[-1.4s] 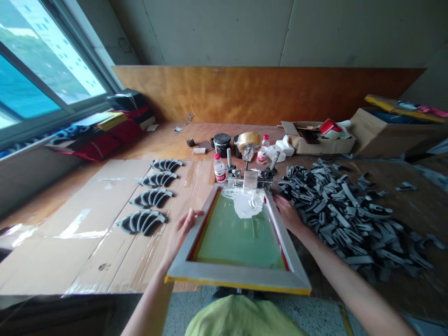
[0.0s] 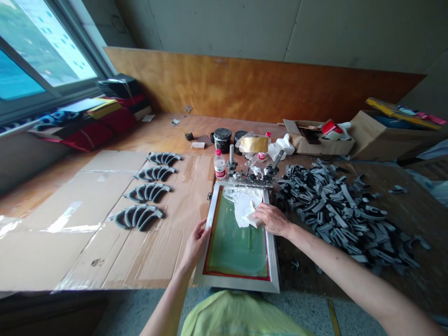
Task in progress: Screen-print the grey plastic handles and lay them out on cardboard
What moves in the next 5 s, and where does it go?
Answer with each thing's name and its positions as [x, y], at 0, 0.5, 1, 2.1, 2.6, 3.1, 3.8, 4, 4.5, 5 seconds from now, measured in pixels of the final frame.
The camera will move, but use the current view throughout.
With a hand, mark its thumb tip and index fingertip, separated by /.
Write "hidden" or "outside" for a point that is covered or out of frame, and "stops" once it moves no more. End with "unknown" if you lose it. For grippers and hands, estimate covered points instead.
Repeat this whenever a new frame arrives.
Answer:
screen-printing frame with green mesh: [237, 237] [238, 238] [249, 201] [244, 175] [244, 175] [241, 225] [237, 235] [238, 236] [238, 237] [245, 205]
white ink-covered squeegee: [246, 212] [248, 213] [257, 196] [257, 196] [257, 196] [257, 196] [246, 212] [247, 212] [248, 209] [251, 190]
left hand: [210, 227]/[209, 221] [211, 226]/[208, 221] [193, 186]/[203, 189] unknown
right hand: [262, 217]/[255, 220] [256, 215]/[249, 212] [273, 191]/[272, 190] [322, 210]/[312, 205] [262, 215]/[256, 209] unknown

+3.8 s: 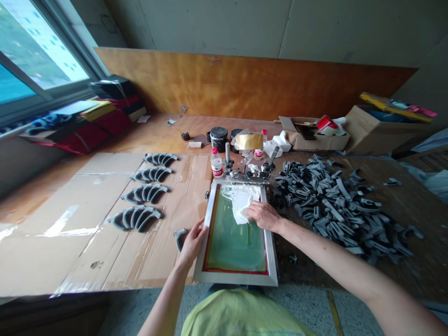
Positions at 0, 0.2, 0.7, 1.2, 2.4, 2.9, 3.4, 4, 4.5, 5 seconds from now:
screen-printing frame with green mesh: [236, 232] [237, 233] [237, 234] [243, 202] [222, 171] [237, 169] [236, 198] [236, 232] [237, 234] [242, 217]
white ink-covered squeegee: [243, 208] [244, 208] [245, 206] [248, 187] [248, 187] [248, 187] [248, 187] [243, 209] [244, 211] [250, 200]
grey curved plastic handle: hidden hidden hidden hidden [329, 204] [249, 214] hidden hidden hidden hidden
left hand: [208, 226]/[207, 220] [207, 226]/[206, 221] [206, 226]/[206, 221] [188, 188]/[201, 191] unknown
right hand: [255, 213]/[249, 217] [256, 210]/[252, 215] [250, 202]/[243, 193] [272, 191]/[271, 189] [327, 208]/[328, 201] [247, 217]/[244, 215] [266, 188]/[262, 176] [257, 215]/[251, 218] [252, 218]/[247, 219] [271, 171]/[271, 164]

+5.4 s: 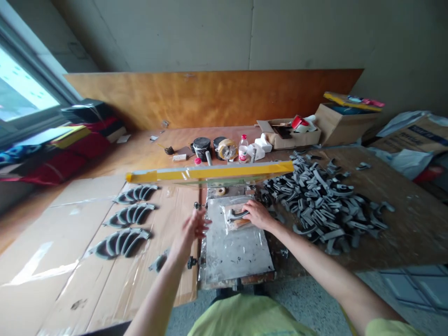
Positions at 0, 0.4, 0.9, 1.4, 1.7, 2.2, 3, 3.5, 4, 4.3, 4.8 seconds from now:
screen-printing frame with green mesh: [217, 176] [217, 176] [217, 176] [217, 176] [217, 177] [223, 238] [227, 238] [228, 240] [228, 193] [226, 177] [226, 177]
white ink-covered squeegee: [229, 201] [229, 201] [229, 201] [229, 201] [229, 201] [229, 201] [226, 212] [228, 210] hidden hidden hidden
grey curved plastic handle: [238, 215] [217, 228] [187, 249] [150, 274] stops
grey curved plastic handle: hidden hidden [307, 186] [242, 209] [233, 215] hidden hidden hidden [240, 214] [238, 215] [139, 287]
right hand: [242, 219]/[241, 216] [266, 208]/[260, 206] [306, 191]/[303, 189] [235, 220]/[233, 212] [231, 225]/[227, 212] [259, 197]/[254, 192] [247, 214]/[241, 218] [239, 210]/[231, 206] [253, 195]/[252, 193] [244, 217]/[243, 214] [266, 215]/[266, 219]

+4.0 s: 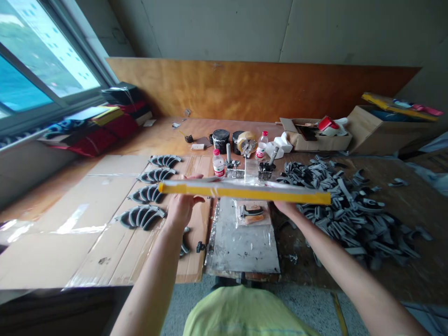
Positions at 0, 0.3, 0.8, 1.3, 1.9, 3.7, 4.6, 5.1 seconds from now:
screen-printing frame with green mesh: [244, 189] [243, 172] [243, 172] [243, 172] [240, 215] [246, 188] [256, 168] [256, 168]
grey curved plastic handle: [252, 211] [250, 211] [153, 258] [158, 256] hidden hidden [157, 256] [158, 258]
grey curved plastic handle: hidden hidden hidden [255, 210] hidden [252, 211] [147, 268] [145, 272]
left hand: [188, 177]/[201, 182] [202, 186]/[209, 188] [164, 255]/[172, 262] [166, 242]/[162, 257] [192, 196]/[203, 199] [190, 175]/[202, 181] [161, 262]/[170, 259] [153, 265]/[164, 275]
right hand: [268, 194]/[267, 192] [256, 215]/[255, 211] [278, 216]/[277, 221] [260, 215]/[256, 210] [273, 197]/[269, 188] [267, 196]/[268, 197] [295, 202]/[287, 199] [298, 204]/[294, 202]

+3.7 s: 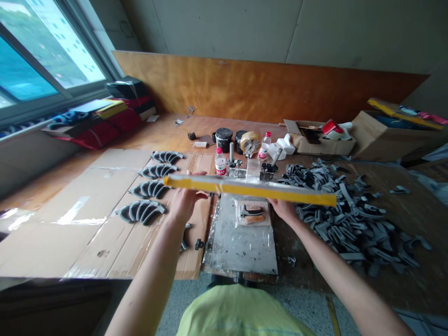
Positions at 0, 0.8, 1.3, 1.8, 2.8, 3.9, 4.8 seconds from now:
screen-printing frame with green mesh: [249, 188] [260, 169] [260, 169] [260, 169] [260, 169] [242, 216] [237, 231]
white ink-covered squeegee: [250, 194] [250, 194] [250, 194] [250, 194] [250, 194] [250, 194] [246, 206]
grey curved plastic handle: [185, 237] [185, 237] [184, 236] [172, 237] [149, 239] [139, 240] [139, 240]
grey curved plastic handle: [174, 239] [174, 239] [175, 241] [163, 241] [140, 240] [129, 241] [129, 241]
grey curved plastic handle: [166, 244] [166, 244] [166, 246] [154, 245] [129, 242] [120, 242] [120, 242]
grey curved plastic handle: hidden [156, 251] [156, 254] [144, 251] [118, 246] [110, 244] [110, 244]
grey curved plastic handle: [252, 211] [146, 263] [143, 267] [130, 262] [103, 254] [98, 247] [98, 247]
grey curved plastic handle: hidden hidden [298, 202] [297, 201] [246, 211] hidden hidden
left hand: [193, 173]/[205, 179] [159, 258]/[169, 255] [152, 260]/[162, 270] unknown
right hand: [269, 197]/[269, 198] [296, 205]/[287, 201] [298, 206]/[295, 204] [290, 201]/[291, 200] [253, 214]/[247, 211] [269, 200]/[266, 197] [259, 212]/[254, 216]

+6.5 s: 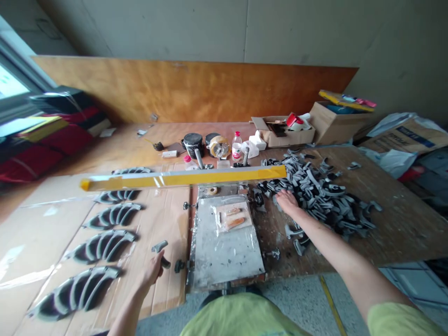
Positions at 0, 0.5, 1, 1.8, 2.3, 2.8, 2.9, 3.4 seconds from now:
screen-printing frame with green mesh: [197, 180] [197, 180] [206, 235] [213, 243] [213, 243] [201, 200] [200, 181] [200, 181]
white ink-covered squeegee: hidden hidden [225, 200] [222, 214] [222, 212] hidden hidden hidden
grey curved plastic handle: hidden [229, 216] hidden hidden hidden [226, 218] [225, 218] [159, 253]
left hand: [168, 244]/[163, 265] [155, 202]/[165, 209] [160, 221]/[173, 218] [184, 239]/[185, 232] [183, 239]/[184, 232] [149, 197]/[168, 198] [147, 186]/[165, 189] [167, 254]/[176, 269]
right hand: [278, 199]/[274, 201] [237, 217]/[234, 216] [250, 196]/[246, 186] [237, 216]/[231, 222] [229, 211]/[222, 208] unknown

